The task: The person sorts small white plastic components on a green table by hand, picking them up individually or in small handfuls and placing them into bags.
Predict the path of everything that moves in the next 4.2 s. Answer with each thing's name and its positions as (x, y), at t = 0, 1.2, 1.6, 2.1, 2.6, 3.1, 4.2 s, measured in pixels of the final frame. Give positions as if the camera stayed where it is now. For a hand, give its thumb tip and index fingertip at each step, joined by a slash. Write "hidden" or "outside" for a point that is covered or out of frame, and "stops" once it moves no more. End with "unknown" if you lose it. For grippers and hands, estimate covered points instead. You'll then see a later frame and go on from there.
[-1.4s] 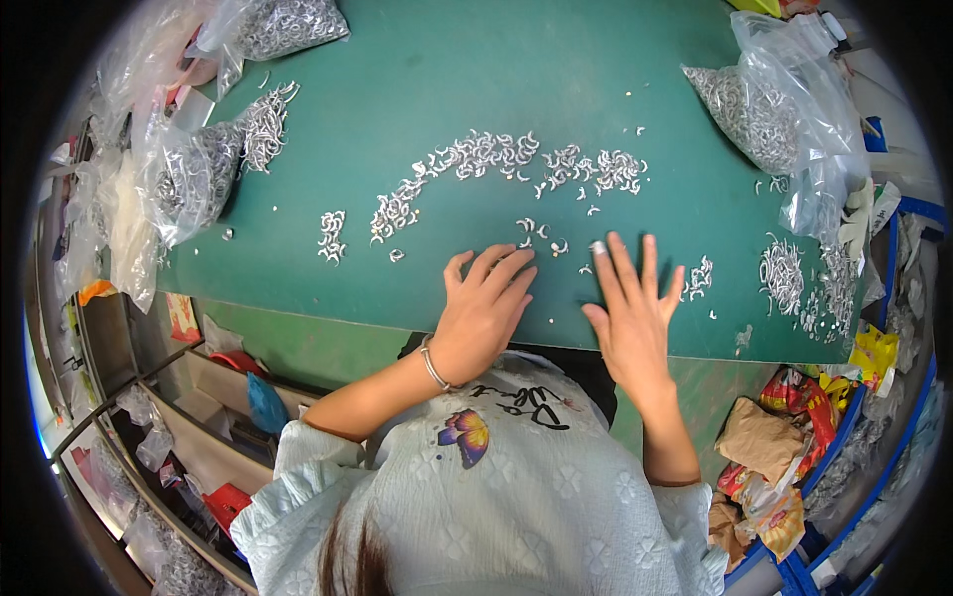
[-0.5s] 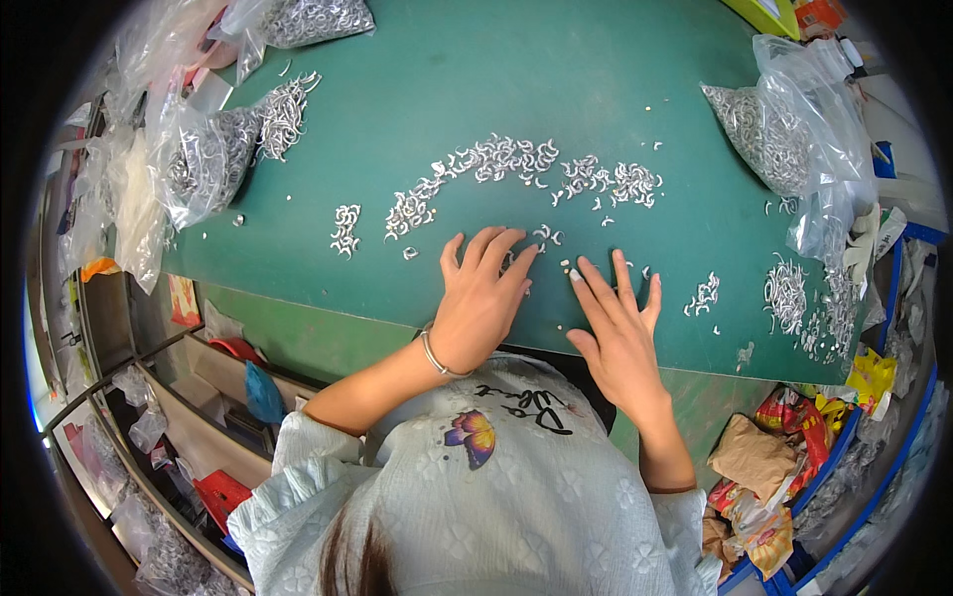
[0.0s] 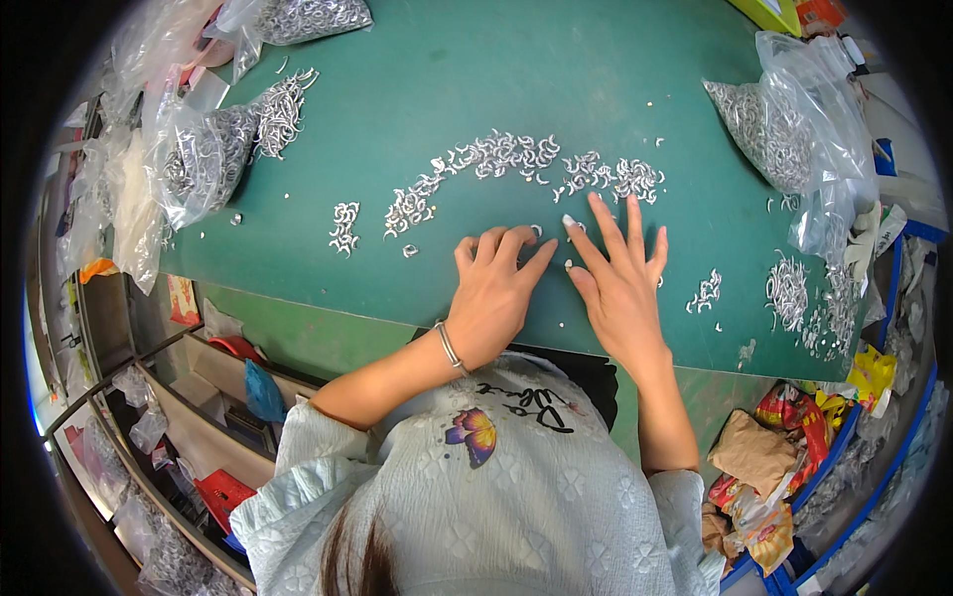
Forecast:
small bunch of white curved plastic pieces: (521, 247) (514, 277) (518, 281) (503, 267) (422, 269) (358, 228) (360, 233)
left hand: (519, 281)/(549, 242) (522, 299)/(531, 273) (524, 316)/(536, 294) (510, 291)/(516, 280) (434, 292)/(439, 283) (387, 246)/(360, 195) (384, 277)/(341, 219)
right hand: (573, 271)/(574, 226) (550, 363)/(561, 299) (590, 339)/(613, 278) (591, 323)/(623, 265) (616, 300)/(648, 251) (417, 291)/(392, 239) (435, 259)/(419, 202)

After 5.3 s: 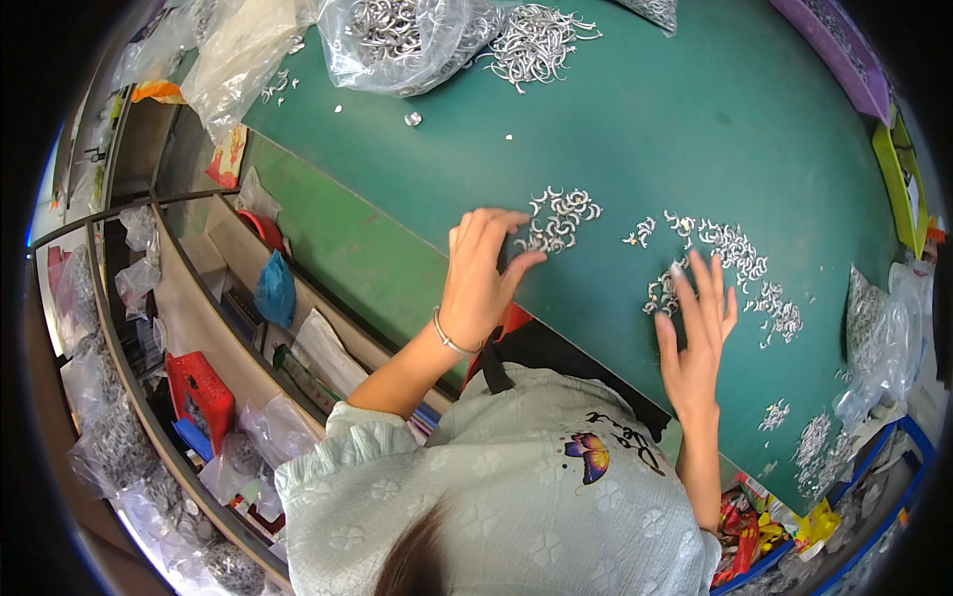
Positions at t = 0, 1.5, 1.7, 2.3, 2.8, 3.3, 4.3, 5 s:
left hand: (538, 259)/(526, 219) (630, 332)/(658, 286) (621, 339)/(652, 303) (649, 323)/(662, 315) (582, 260)/(588, 243) (638, 337)/(661, 322) (558, 254)/(567, 243) (698, 357)/(730, 348)
right hand: (656, 318)/(669, 271) (680, 363)/(707, 327) (657, 378)/(677, 337) (663, 388)/(690, 345) (643, 392)/(676, 343) (630, 394)/(665, 343) (657, 389)/(697, 346) (691, 410)/(717, 383)

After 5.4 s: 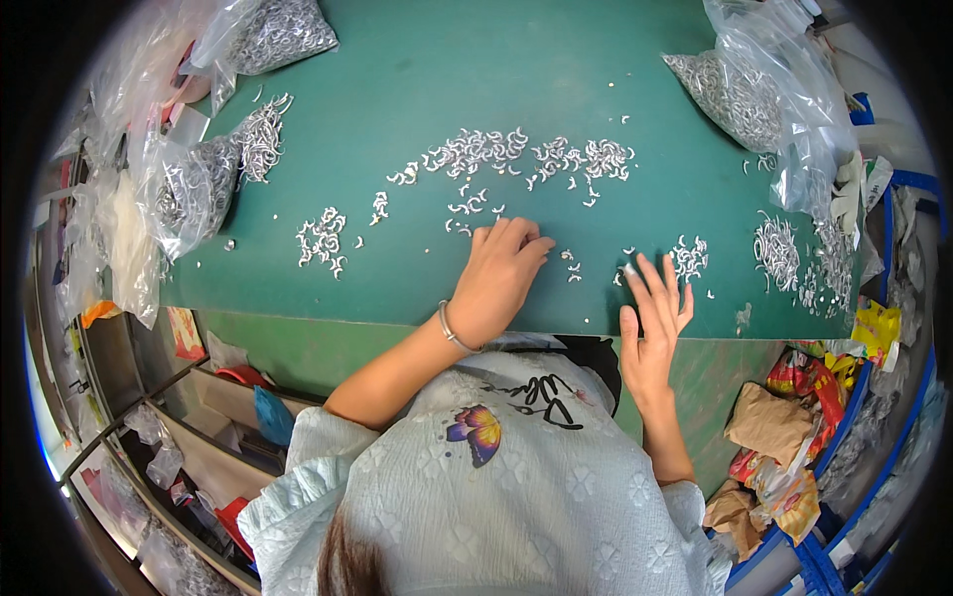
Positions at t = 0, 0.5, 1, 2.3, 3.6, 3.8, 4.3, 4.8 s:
left hand: (538, 264)/(551, 246) (529, 273)/(542, 250) (472, 286)/(476, 265) (454, 259)/(455, 221) (508, 286)/(520, 268) (511, 293)/(522, 263) (525, 298)/(527, 262) (205, 335)/(193, 275)
right hand: (623, 306)/(628, 272) (555, 312)/(560, 254) (640, 275)/(665, 232) (527, 288)/(530, 228) (574, 317)/(574, 285) (566, 319)/(567, 288) (573, 308)/(572, 266) (565, 319)/(578, 273)

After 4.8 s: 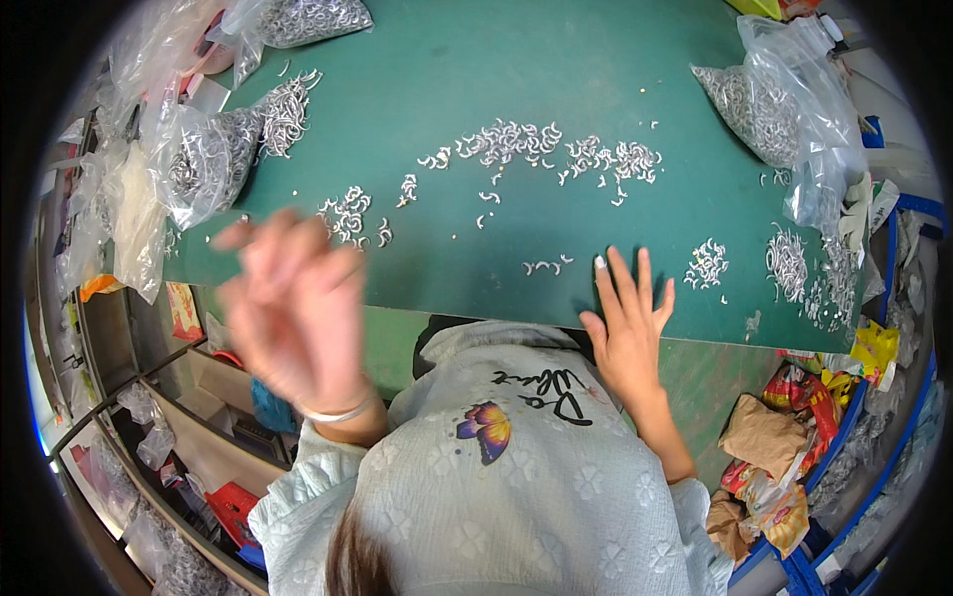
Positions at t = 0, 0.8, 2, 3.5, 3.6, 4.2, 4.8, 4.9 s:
left hand: (225, 305)/(215, 240) (536, 279)/(541, 258) (556, 310)/(567, 281) (394, 241)/(382, 220) (395, 237)/(383, 213) (446, 268)/(451, 212) (478, 290)/(488, 226) (478, 286)/(482, 224)
right hand: (583, 316)/(598, 271) (589, 306)/(601, 254) (593, 322)/(618, 266) (519, 275)/(519, 219) (514, 271)/(515, 212) (494, 288)/(484, 229) (547, 269)/(549, 217) (525, 276)/(524, 224)

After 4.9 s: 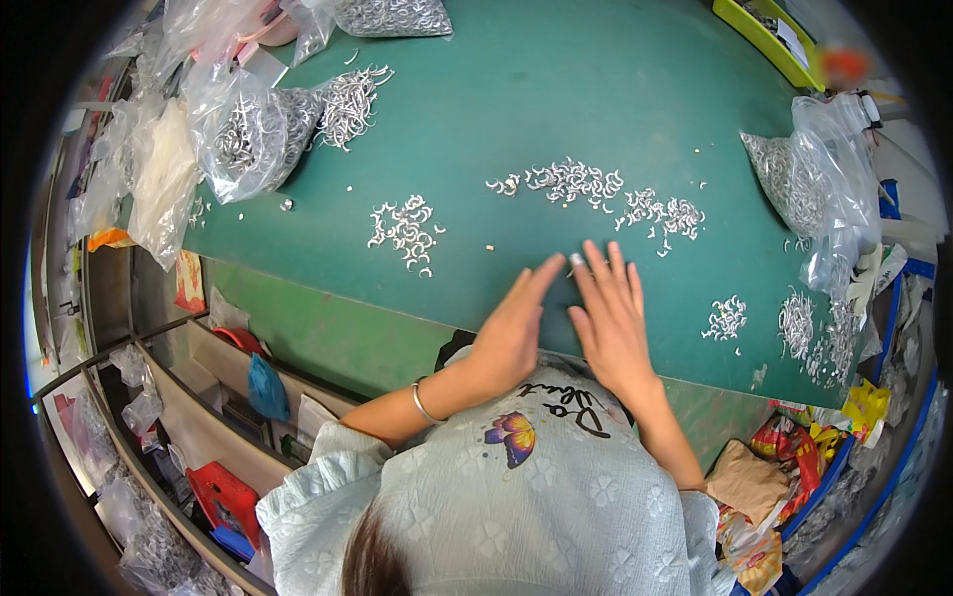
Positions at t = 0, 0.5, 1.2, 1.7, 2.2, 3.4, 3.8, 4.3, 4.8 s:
spread of white curved plastic pieces: (578, 182) (578, 182) (599, 193) (574, 182) stops
left hand: (525, 311)/(544, 254) (498, 283)/(511, 244) (600, 262)/(619, 223) (579, 310)/(605, 271) (593, 311)/(616, 269) (592, 319)/(610, 281) (596, 312)/(615, 277) (591, 354)/(607, 333) (587, 344)/(597, 337)
right hand: (570, 309)/(579, 260) (619, 317)/(658, 271) (603, 301)/(630, 248) (613, 343)/(638, 291) (614, 341)/(636, 290) (634, 305)/(650, 261) (654, 320)/(668, 287) (635, 349)/(654, 304) (621, 351)/(649, 301)

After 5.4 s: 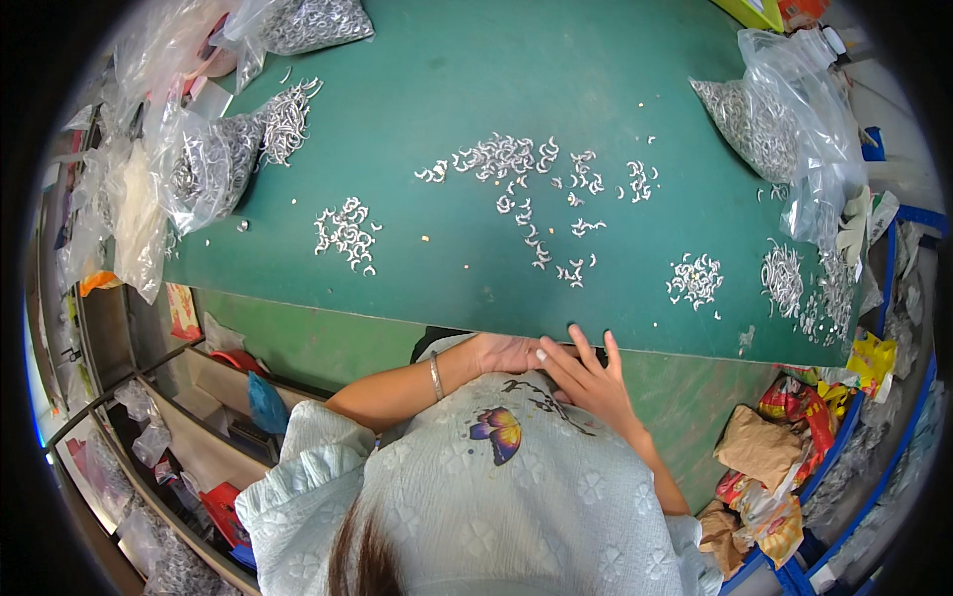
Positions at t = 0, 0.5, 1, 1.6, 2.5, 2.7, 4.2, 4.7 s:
few white curved plastic pieces: hidden hidden hidden (498, 346) (493, 345) (478, 348) (509, 352) (526, 352)
left hand: (541, 294)/(579, 304) (506, 341)/(525, 334) (493, 294)/(532, 304) (485, 276)/(544, 304) (508, 314)/(529, 344) (492, 333)/(512, 337) (526, 335)/(541, 341) (546, 327)/(562, 345)
right hand: (552, 390)/(543, 351) (555, 335)/(561, 277) (538, 325)/(546, 268) (528, 310)/(530, 259) (498, 277)/(504, 219) (530, 302)/(539, 246) (627, 320)/(644, 284) (625, 331)/(636, 302)

